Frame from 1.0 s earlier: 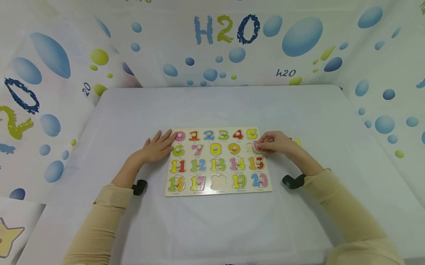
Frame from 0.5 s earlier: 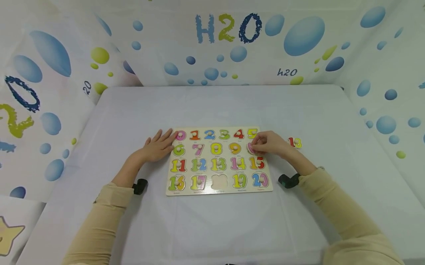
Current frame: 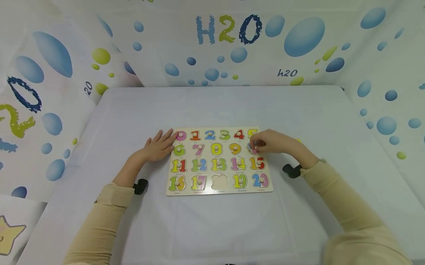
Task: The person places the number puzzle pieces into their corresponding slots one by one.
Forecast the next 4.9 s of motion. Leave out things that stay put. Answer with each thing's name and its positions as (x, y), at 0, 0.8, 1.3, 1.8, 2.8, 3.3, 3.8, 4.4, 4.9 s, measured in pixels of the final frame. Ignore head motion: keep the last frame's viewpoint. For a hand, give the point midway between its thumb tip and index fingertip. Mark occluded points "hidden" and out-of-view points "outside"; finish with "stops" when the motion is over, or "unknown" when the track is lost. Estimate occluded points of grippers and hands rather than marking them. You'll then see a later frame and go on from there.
red and yellow number 18 puzzle piece: (299, 141) (299, 141) (299, 141) (299, 141) (294, 144) (265, 144) (218, 176) (218, 182) (219, 182)
right hand: (249, 151) (249, 150) (248, 149) (249, 147) (289, 142) (260, 144) (215, 174) (213, 181) (213, 181)

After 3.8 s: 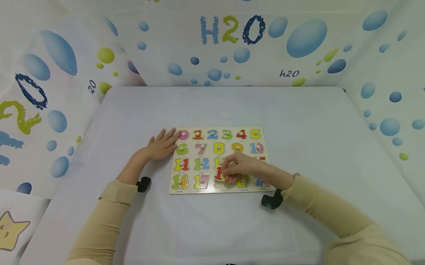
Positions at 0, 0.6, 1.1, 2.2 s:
right hand: (218, 173) (215, 180) (216, 180) (244, 131)

